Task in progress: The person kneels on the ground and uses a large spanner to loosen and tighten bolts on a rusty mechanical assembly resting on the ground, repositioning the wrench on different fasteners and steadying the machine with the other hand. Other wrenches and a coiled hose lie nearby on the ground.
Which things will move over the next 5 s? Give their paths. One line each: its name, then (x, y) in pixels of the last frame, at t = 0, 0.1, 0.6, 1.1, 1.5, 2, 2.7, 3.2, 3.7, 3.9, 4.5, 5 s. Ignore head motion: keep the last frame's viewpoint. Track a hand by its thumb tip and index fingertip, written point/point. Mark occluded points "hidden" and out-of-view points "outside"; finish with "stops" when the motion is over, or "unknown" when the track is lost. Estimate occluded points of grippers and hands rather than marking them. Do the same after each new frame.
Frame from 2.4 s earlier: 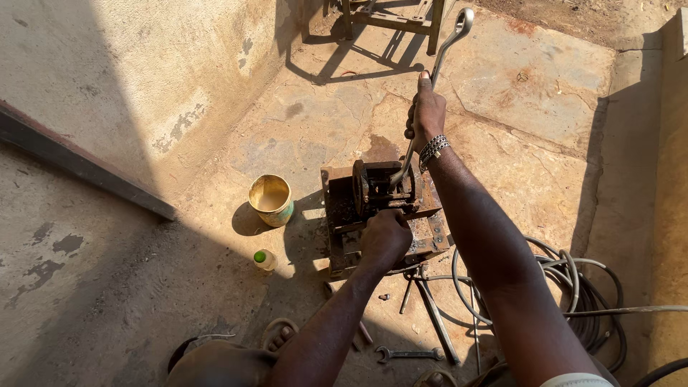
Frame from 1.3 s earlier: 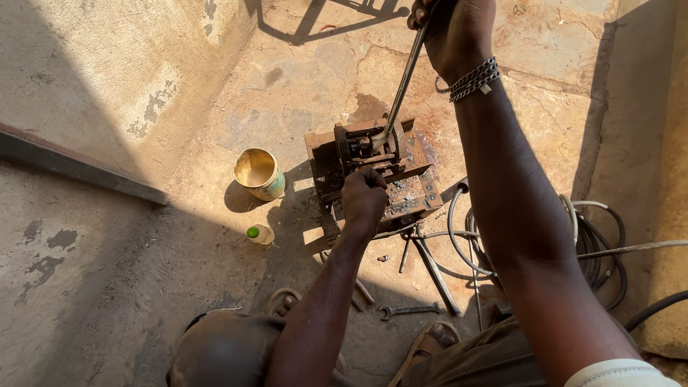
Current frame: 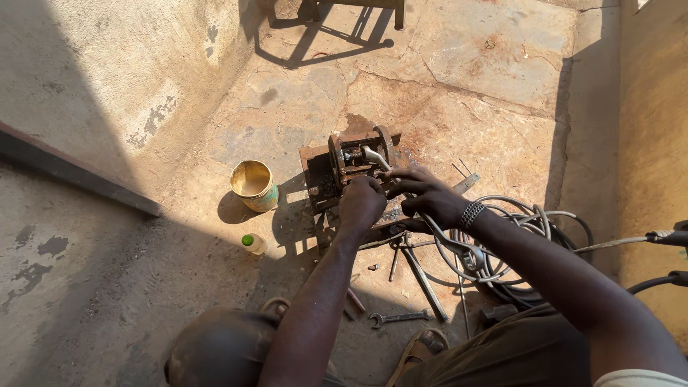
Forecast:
large silver ring spanner: (421, 213) (414, 212) (424, 160) (381, 72) (380, 73) (375, 73) (385, 68) (380, 68) (388, 69) (386, 67) (394, 70) (416, 195)
right hand: (405, 224)/(413, 215) (390, 212)/(409, 207) (410, 154)/(408, 164) (393, 32)/(385, 69) (391, 30)/(384, 66) (379, 31)/(377, 67) (398, 32)/(390, 69) (393, 34)/(385, 71) (401, 33)/(392, 68) (400, 36)/(391, 71) (397, 51)/(396, 83) (395, 203)/(407, 200)

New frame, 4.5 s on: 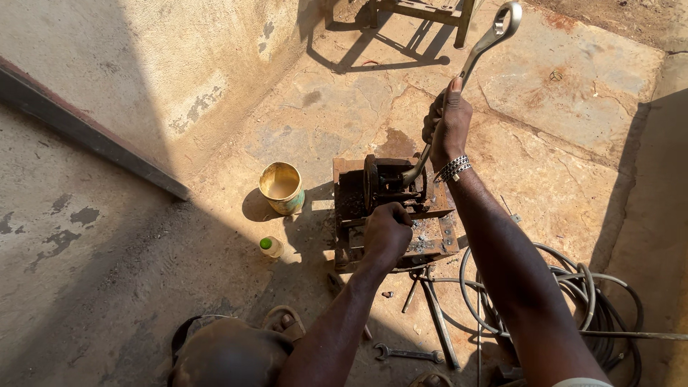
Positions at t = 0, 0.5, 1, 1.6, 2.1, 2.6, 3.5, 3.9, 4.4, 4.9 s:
large silver ring spanner: (451, 102) (451, 243) (440, 252) (469, 178) (423, 96) (424, 94) (440, 248) (454, 240) (435, 101) (436, 96)
left hand: (404, 232)/(409, 227) (403, 226)/(406, 224) (408, 230)/(408, 230) (408, 229)/(408, 224) (409, 231)/(409, 229) (408, 233)/(409, 229) (403, 227)/(406, 225) (408, 231)/(407, 224) (408, 236)/(412, 225) (421, 231)/(410, 224)
right hand: (459, 83)/(450, 115) (426, 247)/(441, 247) (420, 264)/(440, 260) (467, 174)/(454, 189) (437, 54)/(425, 91) (432, 56)/(421, 92) (411, 252)/(428, 246) (432, 219)/(440, 232) (452, 60)/(438, 99) (448, 52)/(440, 91)

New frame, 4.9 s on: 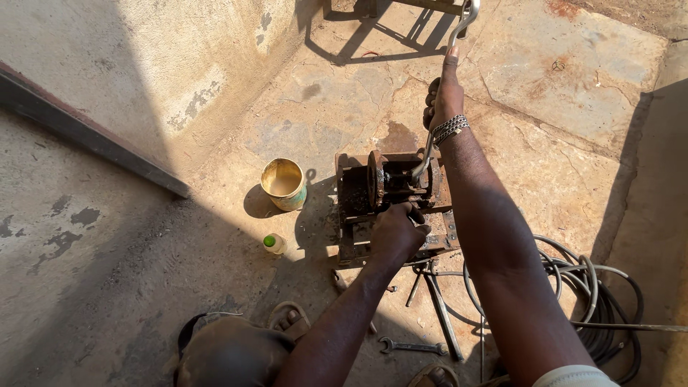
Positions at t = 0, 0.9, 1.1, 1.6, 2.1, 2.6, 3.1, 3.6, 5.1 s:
large silver ring spanner: (442, 91) (437, 89) (438, 83) (441, 90) (448, 75) (472, 244) (447, 255) (461, 242) (443, 103)
left hand: (428, 230)/(417, 222) (422, 234)/(420, 225) (423, 234)/(419, 225) (422, 232)/(420, 225) (418, 225)/(422, 220) (415, 226)/(420, 219) (416, 232)/(419, 229) stops
right hand: (456, 46)/(446, 86) (453, 55)/(438, 98) (452, 49)/(439, 92) (452, 58)/(440, 97) outside/(475, 4) (534, 295)/(512, 273) (436, 293)/(446, 280) (452, 250)/(455, 243) (470, 51)/(447, 82)

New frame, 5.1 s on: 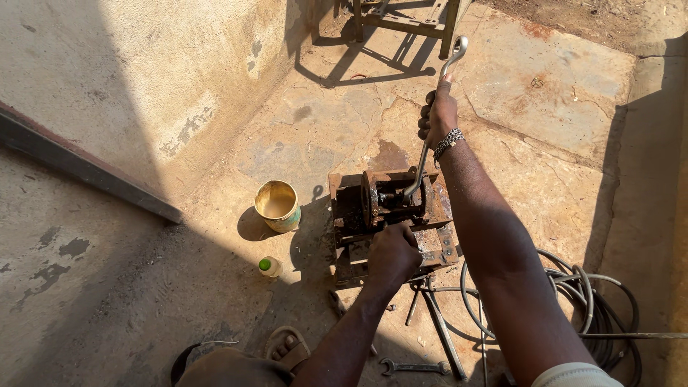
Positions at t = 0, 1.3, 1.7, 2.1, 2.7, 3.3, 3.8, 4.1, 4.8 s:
large silver ring spanner: (432, 124) (431, 119) (430, 120) (431, 119) (450, 119) (451, 118) (432, 111) (426, 108) (422, 114)
right hand: (455, 74)/(435, 104) (448, 76)/(433, 102) (447, 75)/(432, 102) (421, 85)/(428, 100) (432, 108)/(447, 113) (473, 70)/(460, 91) (461, 51)/(442, 84) (450, 46)/(435, 79) (439, 55)/(426, 86)

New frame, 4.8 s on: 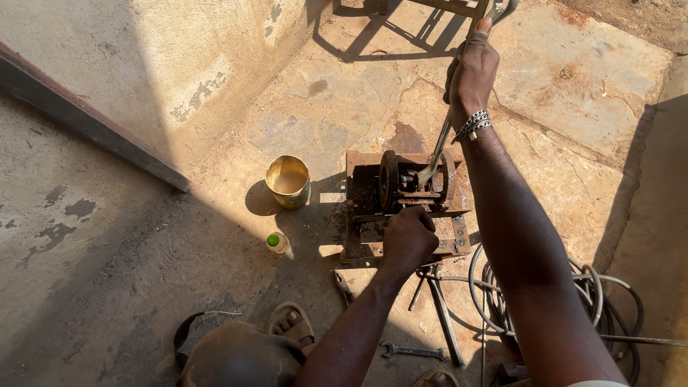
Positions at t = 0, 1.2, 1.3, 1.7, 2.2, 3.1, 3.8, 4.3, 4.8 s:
large silver ring spanner: (457, 95) (472, 97) (477, 95) (479, 97) (465, 87) (492, 77) (511, 112) (503, 251) (481, 262)
left hand: (426, 237)/(430, 232) (427, 237)/(430, 232) (427, 237)/(430, 231) (428, 239)/(431, 233) (428, 238)/(430, 232) (426, 235)/(429, 230) (422, 230)/(427, 226) (422, 230)/(426, 227) (432, 238)/(425, 215)
right hand: (485, 29)/(464, 65) (507, 29)/(484, 65) (513, 28)/(490, 66) (520, 24)/(494, 61) (495, 19)/(473, 57) outside/(529, 7) (620, 23)/(580, 38) (588, 321)/(562, 303) (519, 338)/(506, 329)

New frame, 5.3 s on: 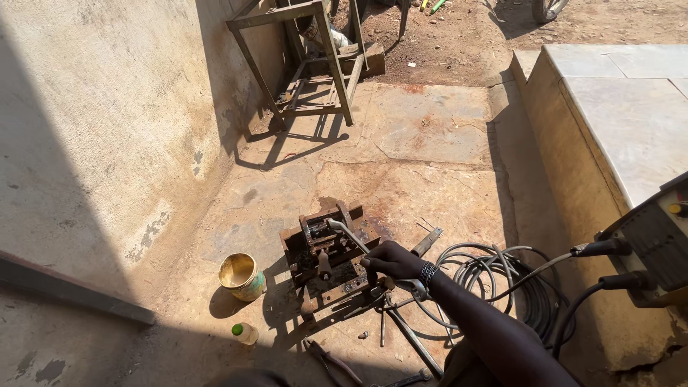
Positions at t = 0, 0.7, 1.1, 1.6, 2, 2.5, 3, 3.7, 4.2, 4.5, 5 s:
large silver ring spanner: (374, 257) (362, 257) (357, 258) (383, 243) (332, 160) (323, 163) (320, 162) (319, 160) (320, 145) (337, 146) (334, 142)
rusty mechanical assembly: (333, 264) (333, 264) (330, 261) (336, 258) (337, 258) (336, 257) (337, 257) (338, 258) (339, 259) (344, 253) (343, 250)
left hand: (246, 329)/(240, 325) (171, 350)/(177, 351) (328, 259)/(320, 250) (338, 260)/(334, 247) (339, 264)/(339, 253) (339, 264)/(339, 253) (337, 265)/(338, 254) (340, 265)/(339, 256) (339, 266)/(334, 257) (336, 264)/(328, 253) (332, 250)/(318, 244)
right hand: (364, 261)/(372, 277) (349, 264)/(348, 258) (341, 253)/(337, 246) (393, 227)/(384, 246) (333, 131)/(333, 154) (320, 135)/(323, 159) (318, 137)/(323, 160) (312, 126)/(311, 127) (316, 93)/(316, 109) (336, 91)/(336, 109) (335, 93)/(333, 107)

